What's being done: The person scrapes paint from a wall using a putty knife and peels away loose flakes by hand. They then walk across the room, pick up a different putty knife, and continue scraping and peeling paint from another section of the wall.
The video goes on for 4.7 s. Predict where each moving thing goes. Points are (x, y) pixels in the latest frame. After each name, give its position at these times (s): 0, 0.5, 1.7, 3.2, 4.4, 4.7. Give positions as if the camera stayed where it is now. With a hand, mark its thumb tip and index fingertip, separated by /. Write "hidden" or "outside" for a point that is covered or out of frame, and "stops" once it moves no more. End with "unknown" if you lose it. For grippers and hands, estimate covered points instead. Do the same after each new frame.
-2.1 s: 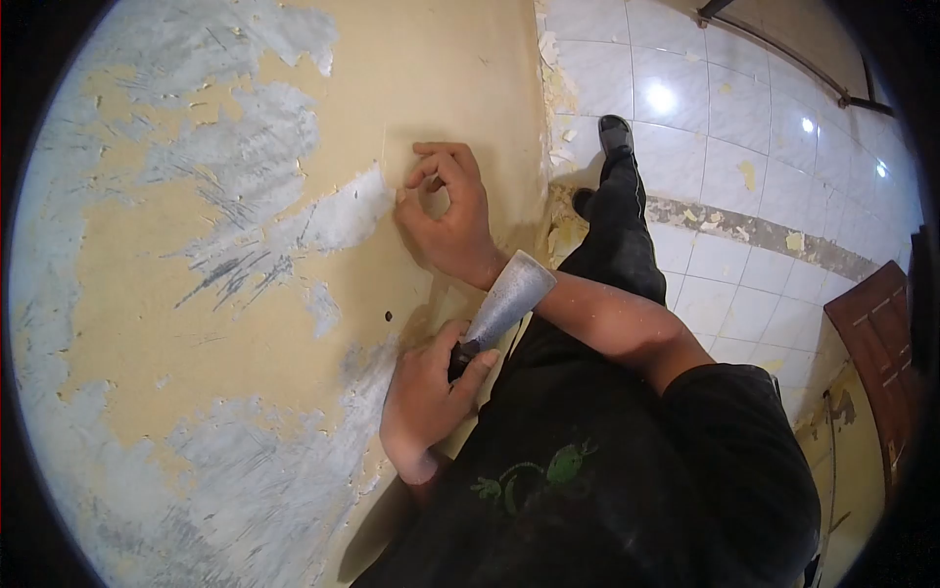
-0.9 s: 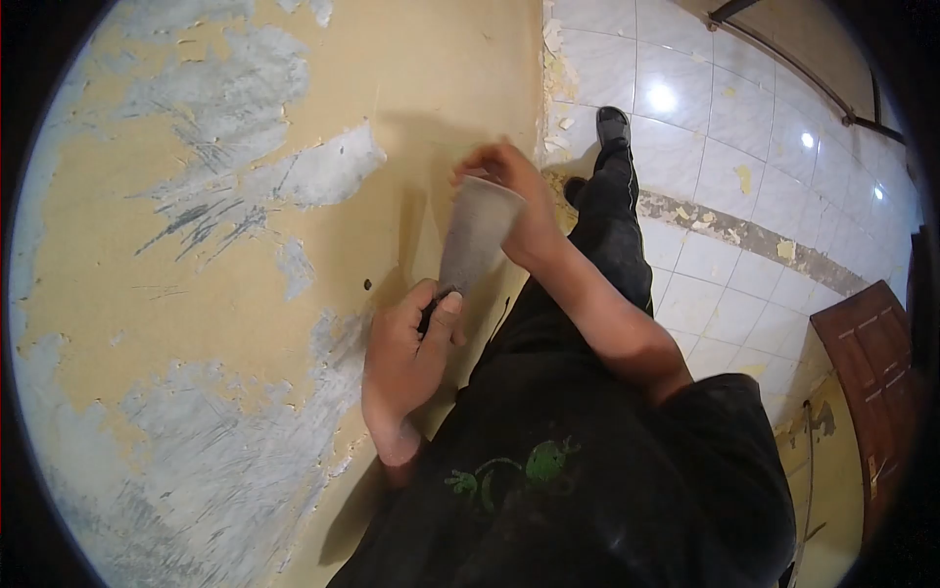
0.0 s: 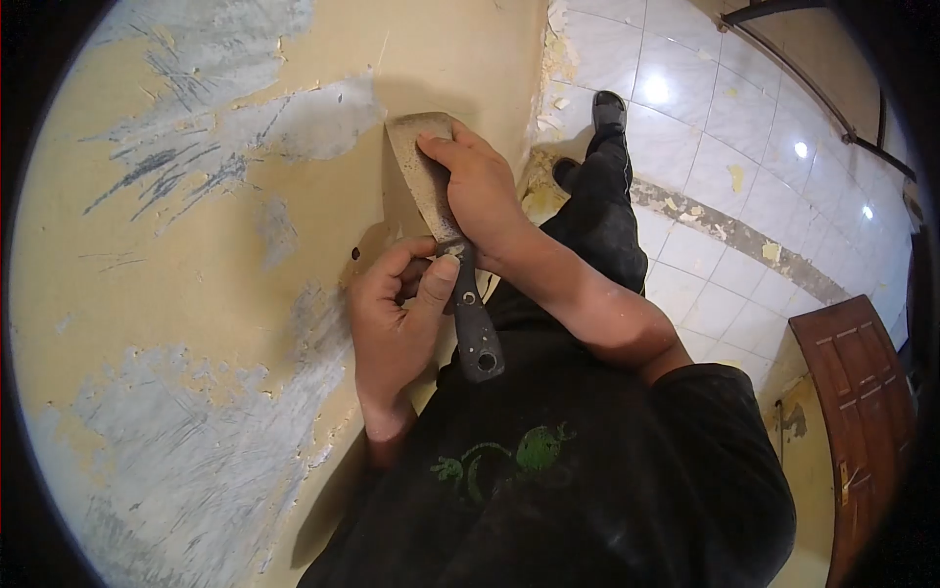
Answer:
putty knife with black handle: (448, 235) (445, 231) (443, 225) (484, 281) stops
left hand: (443, 257)/(439, 248) (432, 257)/(442, 262) (479, 274)/(434, 259) (489, 311)/(464, 301) stops
right hand: (427, 131)/(405, 133) (423, 113)/(409, 137) (427, 122)/(407, 117) (401, 132)/(404, 111) (405, 118)/(412, 106) (400, 120)/(406, 110)

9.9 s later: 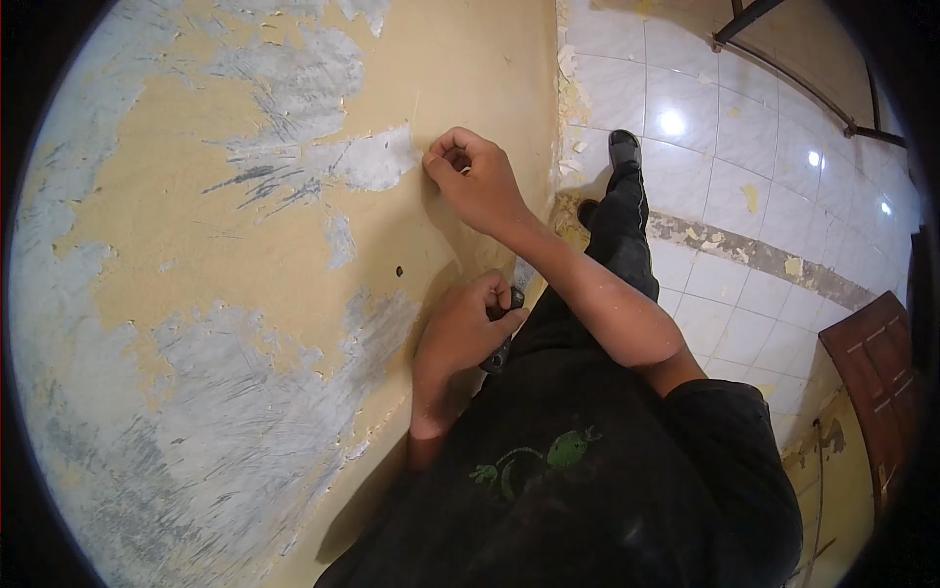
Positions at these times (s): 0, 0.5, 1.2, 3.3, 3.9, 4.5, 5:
putty knife with black handle: (519, 291) (516, 288) (516, 286) (486, 249) stops
left hand: (518, 315)/(497, 307) (517, 314)/(495, 307) (517, 314)/(495, 305) (499, 276)/(476, 284) stops
right hand: (429, 158)/(436, 165) (433, 154)/(445, 154) (441, 149)/(452, 151) (435, 148)/(435, 137) (430, 150)/(432, 135) (431, 149)/(435, 139) (431, 152)/(433, 145)

